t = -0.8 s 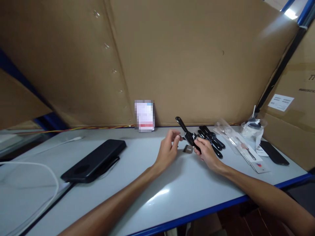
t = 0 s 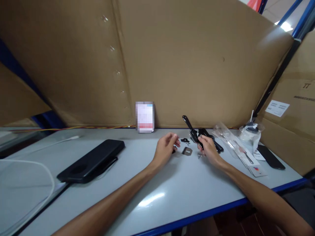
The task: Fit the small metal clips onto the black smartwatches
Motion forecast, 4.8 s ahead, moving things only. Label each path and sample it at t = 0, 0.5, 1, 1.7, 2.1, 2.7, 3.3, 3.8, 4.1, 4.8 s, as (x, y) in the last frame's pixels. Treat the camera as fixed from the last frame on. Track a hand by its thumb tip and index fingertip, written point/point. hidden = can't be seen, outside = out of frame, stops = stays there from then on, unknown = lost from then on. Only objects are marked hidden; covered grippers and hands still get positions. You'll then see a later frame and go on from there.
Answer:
black smartwatch-like body with two straps: (194, 135) (188, 140) (185, 141) (163, 136) (164, 138) (161, 139) stops
black smartwatch-like body with two straps: (207, 143) (207, 143) (207, 143) (207, 143) (207, 143) (208, 142) (207, 139) (195, 134) (188, 138) (189, 137)
square slotted metal plate: (187, 151) (187, 151) (187, 151) (187, 151) (187, 151) (187, 151) (186, 152) (182, 147) (185, 143) (185, 144)
left hand: (180, 134)/(179, 139) (192, 144)/(189, 153) (186, 137)/(184, 148) (160, 137)/(159, 142) (160, 137)/(157, 138) (184, 152)/(190, 146) (185, 155)/(185, 150) (187, 149)/(184, 147) (185, 141)/(182, 142) (187, 141)/(182, 143)
right hand: (196, 137)/(199, 143) (188, 145)/(192, 148) (183, 151)/(185, 154) (210, 134)/(211, 138) (212, 150)/(214, 150) (212, 150)/(214, 151) (212, 144)/(214, 147) (199, 133)/(200, 142) (192, 139)/(195, 148) (192, 139)/(196, 147)

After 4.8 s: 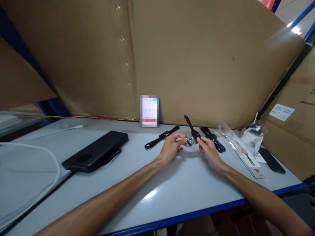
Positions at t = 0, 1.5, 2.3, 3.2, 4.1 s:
black smartwatch-like body with two straps: (195, 134) (187, 144) (187, 145) (206, 131) (202, 133)
square slotted metal plate: (190, 142) (191, 147) (190, 145) (204, 130) (200, 132)
small black clip: (175, 147) (175, 147) (175, 147) (175, 147) (178, 156)
left hand: (191, 139)/(186, 140) (195, 140)/(190, 148) (194, 140)/(188, 147) (174, 136)/(176, 137) (179, 154)/(178, 154)
right hand: (196, 137)/(200, 145) (190, 143)/(193, 155) (187, 145)/(192, 156) (205, 130)/(205, 139) (201, 134)/(201, 144)

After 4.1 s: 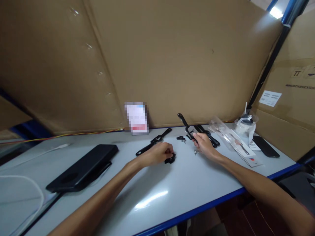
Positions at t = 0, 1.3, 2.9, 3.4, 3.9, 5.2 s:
black smartwatch-like body with two straps: (191, 132) (179, 144) (182, 140) (196, 126) (197, 126) (190, 133)
small black clip: (170, 159) (179, 143) (184, 140) (196, 125) (198, 125) (191, 133)
left hand: (172, 155)/(171, 156) (181, 139)/(177, 148) (173, 133)/(170, 143) unknown
right hand: (192, 132)/(194, 142) (179, 144)/(184, 154) (184, 139)/(189, 151) (197, 127)/(200, 138) (199, 124)/(199, 135) (193, 132)/(195, 143)

